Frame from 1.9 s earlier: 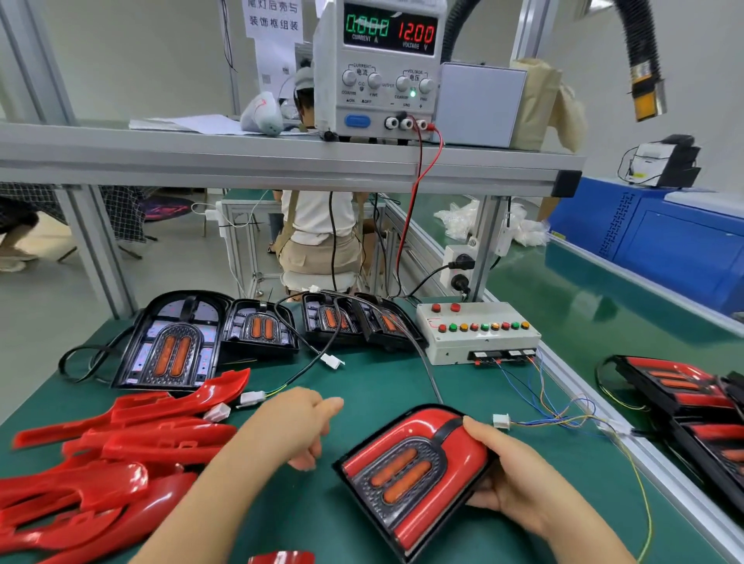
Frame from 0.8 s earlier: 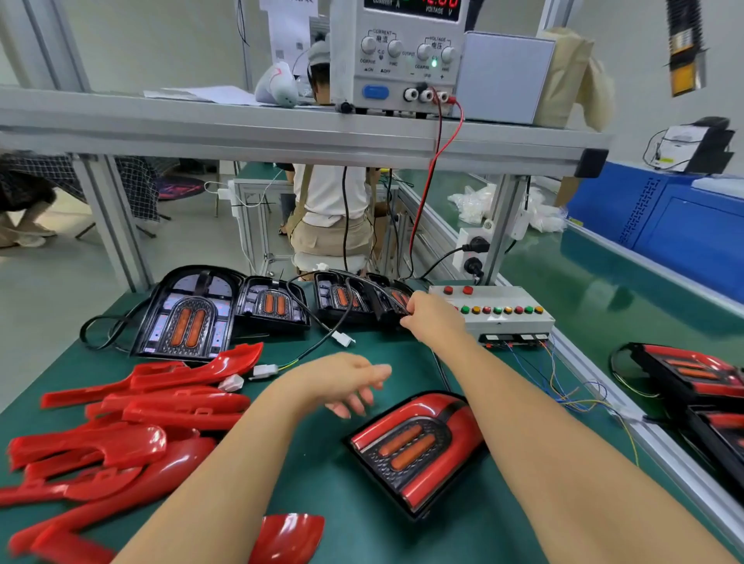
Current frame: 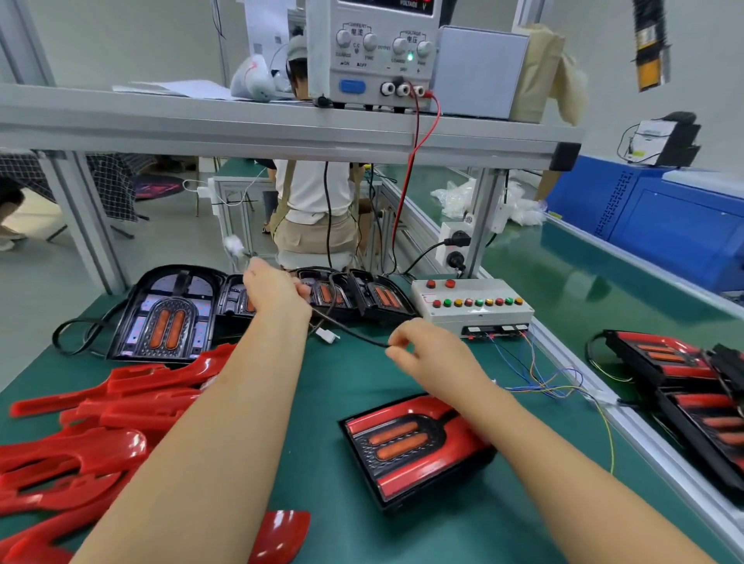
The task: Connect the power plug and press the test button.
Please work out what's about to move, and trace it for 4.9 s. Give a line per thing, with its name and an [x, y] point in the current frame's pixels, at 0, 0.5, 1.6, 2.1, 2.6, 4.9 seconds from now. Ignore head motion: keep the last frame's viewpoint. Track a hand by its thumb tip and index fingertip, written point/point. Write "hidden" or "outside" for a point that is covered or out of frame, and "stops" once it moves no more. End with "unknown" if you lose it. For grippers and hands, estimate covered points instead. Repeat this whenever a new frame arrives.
assembled red and black taillight: [416, 444] [416, 444] [416, 444] [416, 444] [419, 447] [404, 434]
white test plug with colored wires: [494, 385] [482, 377] [464, 355] [462, 360] [478, 368] [478, 368]
left hand: [261, 262]/[281, 267] [364, 265]/[370, 261] [446, 345]/[450, 350] [451, 352]/[451, 337] [416, 414]/[380, 427] [245, 514]/[264, 522]
right hand: [390, 342]/[391, 340] [492, 369]/[490, 376] [471, 357]/[468, 356] [469, 359]/[466, 360] [474, 386]/[469, 362] [476, 331]/[467, 340]

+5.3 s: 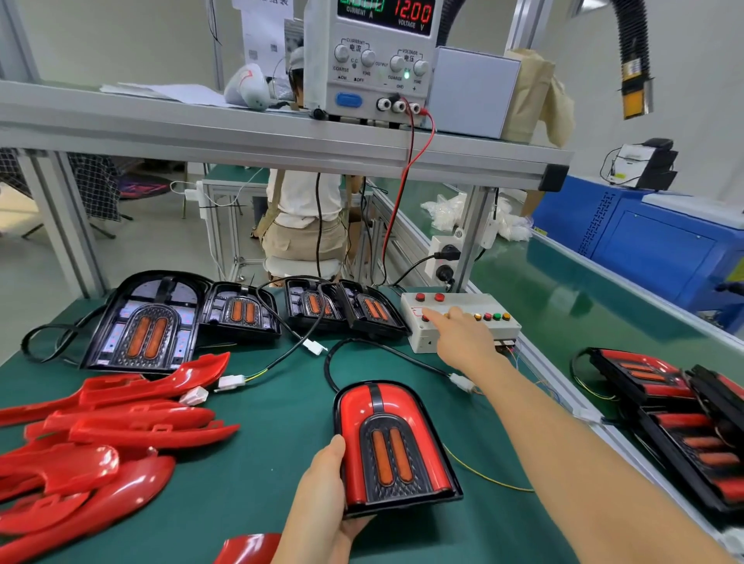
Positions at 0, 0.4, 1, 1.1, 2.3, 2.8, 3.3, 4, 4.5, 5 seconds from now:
assembled red and black taillight: [392, 448] [392, 448] [392, 452] [393, 454] [404, 461] [400, 481] [425, 478] stops
white test plug with colored wires: [465, 384] [465, 384] [465, 384] [465, 384] [466, 386] [473, 384] [477, 378] [474, 385] [503, 378] [477, 398]
left hand: [347, 434]/[369, 446] [344, 435]/[366, 444] [344, 435]/[369, 440] [343, 436]/[370, 441] [343, 437]/[369, 447] [338, 441]/[330, 443] [433, 355]/[423, 341] [469, 375]/[462, 371] [448, 347]/[439, 353] [469, 458]/[499, 450]
right hand: [442, 332]/[424, 305] [443, 336]/[423, 307] [465, 338]/[449, 308] [464, 337]/[448, 307] [475, 385]/[488, 395] [492, 384]/[485, 390] [494, 400]/[494, 395] [480, 393]/[481, 395] [513, 386]/[510, 401] [443, 401]/[432, 436]

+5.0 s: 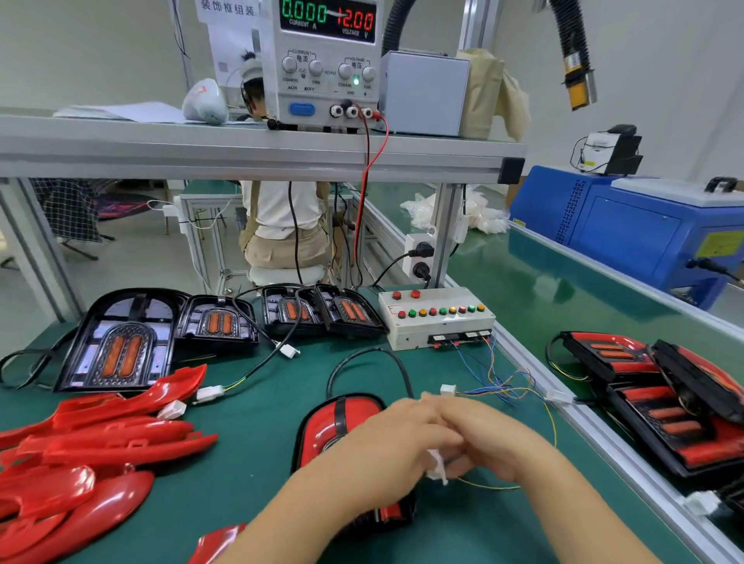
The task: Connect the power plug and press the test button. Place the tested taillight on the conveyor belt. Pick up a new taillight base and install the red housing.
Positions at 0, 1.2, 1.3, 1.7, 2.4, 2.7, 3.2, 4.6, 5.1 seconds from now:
assembled red and black taillight: [346, 448] [384, 428] [406, 414] [506, 301] [644, 317] [618, 325] [589, 335] [554, 324] [555, 327]
right hand: [416, 395]/[406, 429] [403, 415]/[393, 425] [422, 401]/[413, 411] [523, 302]/[512, 317] [659, 307]/[664, 331] [635, 316]/[667, 329] [625, 318]/[655, 315] [531, 330]/[551, 321] [343, 336]/[352, 310]

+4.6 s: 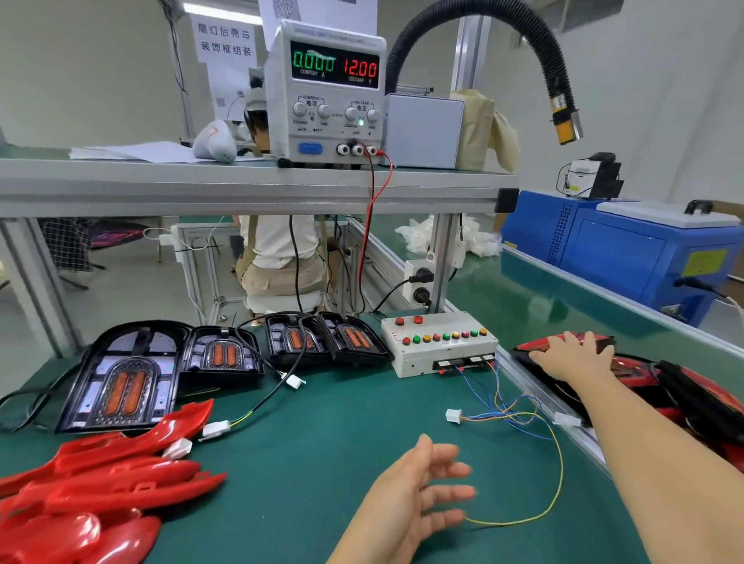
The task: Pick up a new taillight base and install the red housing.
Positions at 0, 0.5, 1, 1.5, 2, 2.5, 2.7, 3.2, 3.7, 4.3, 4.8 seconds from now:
black taillight base: [352, 338] [343, 336] [342, 338] [359, 381] [365, 470] [370, 473] [372, 472] [368, 469] [367, 476] [366, 487] [367, 486]
red curved housing piece: [139, 443] [139, 443] [139, 443] [139, 443] [139, 443] [139, 443] [141, 439] [160, 417] [329, 405] [362, 436] [360, 438]
left hand: [426, 438]/[461, 457] [347, 422]/[374, 423] [303, 415]/[325, 416] [329, 379]/[328, 399] [335, 443]/[350, 438] [303, 415]/[305, 424] [162, 421]/[161, 410] [177, 410]/[171, 403] [348, 396]/[346, 391] [372, 410]/[368, 411] [372, 416]/[377, 406]
right hand: [535, 353]/[553, 344] [350, 365]/[357, 338] [367, 350]/[355, 341] [378, 428]/[372, 404] [399, 404]/[408, 394] [403, 418]/[404, 442] [411, 417]/[404, 444] [417, 429]/[399, 433] [417, 424]/[396, 420] [415, 412]/[393, 407] [413, 418]/[392, 415]

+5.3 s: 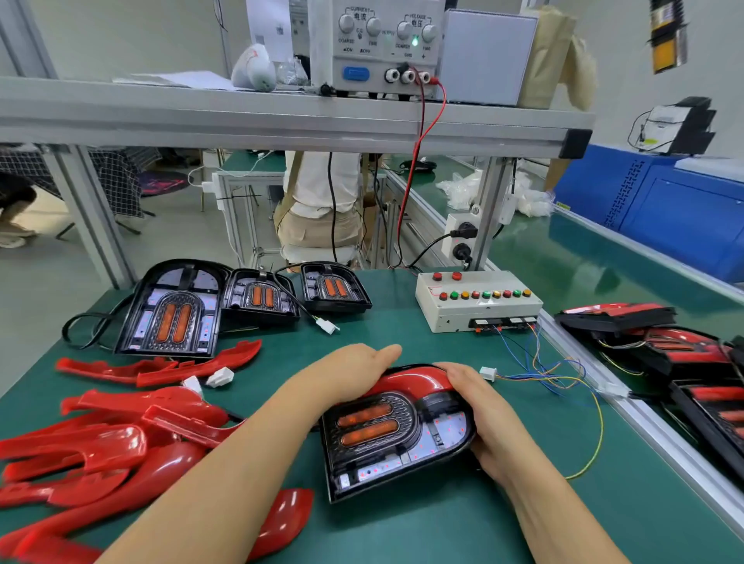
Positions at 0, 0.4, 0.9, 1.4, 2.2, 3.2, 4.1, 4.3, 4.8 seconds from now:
red curved housing piece: [273, 529] [273, 529] [273, 529] [273, 529] [273, 529] [273, 529] [273, 529] [215, 517] [251, 378]
left hand: [395, 351]/[379, 376] [395, 345]/[378, 374] [410, 366]/[399, 386] [397, 379]/[401, 370] [397, 377]/[393, 375] [384, 339]/[368, 366] outside/[202, 532] [264, 529]/[244, 488] [304, 364]/[286, 376]
right hand: [441, 367]/[425, 370] [444, 370]/[426, 372] [434, 382]/[419, 382] [452, 372]/[423, 380] [440, 380]/[426, 382] [441, 375]/[430, 370] [441, 383]/[423, 375] [440, 383]/[421, 375] [441, 375]/[435, 367]

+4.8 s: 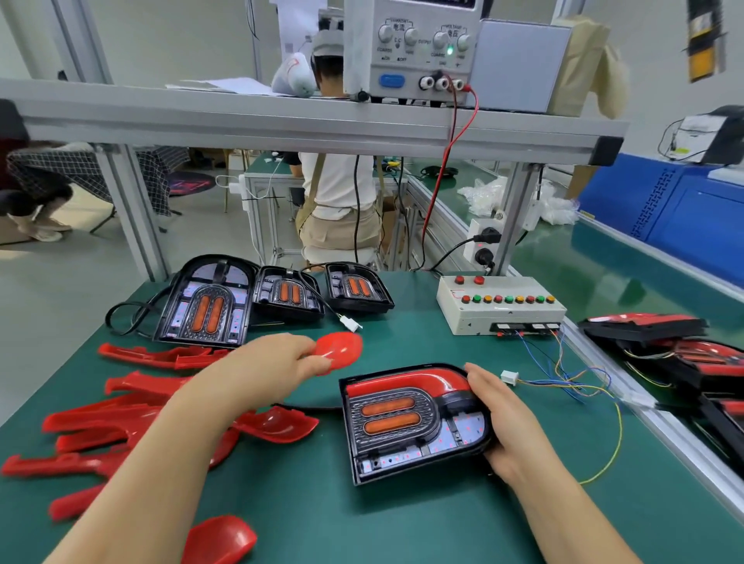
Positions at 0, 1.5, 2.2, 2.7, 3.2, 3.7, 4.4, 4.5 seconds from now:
black taillight base: [414, 420] [407, 413] [414, 406] stops
red curved housing piece: [407, 381] [399, 380] [403, 369] [399, 364] stops
red curved housing piece: [285, 366] [437, 436] [432, 433] [432, 422] stops
left hand: [332, 357]/[314, 368] [459, 467]/[437, 446] [392, 424]/[376, 398] [394, 427]/[391, 406] [389, 427]/[399, 403] [401, 437]/[405, 406] [403, 442]/[395, 401] [404, 442]/[395, 400]
right hand: [463, 375]/[457, 368] [454, 374]/[447, 361] [458, 373]/[455, 354] [460, 376]/[445, 361] [467, 366]/[446, 358] [466, 366]/[447, 369] stops

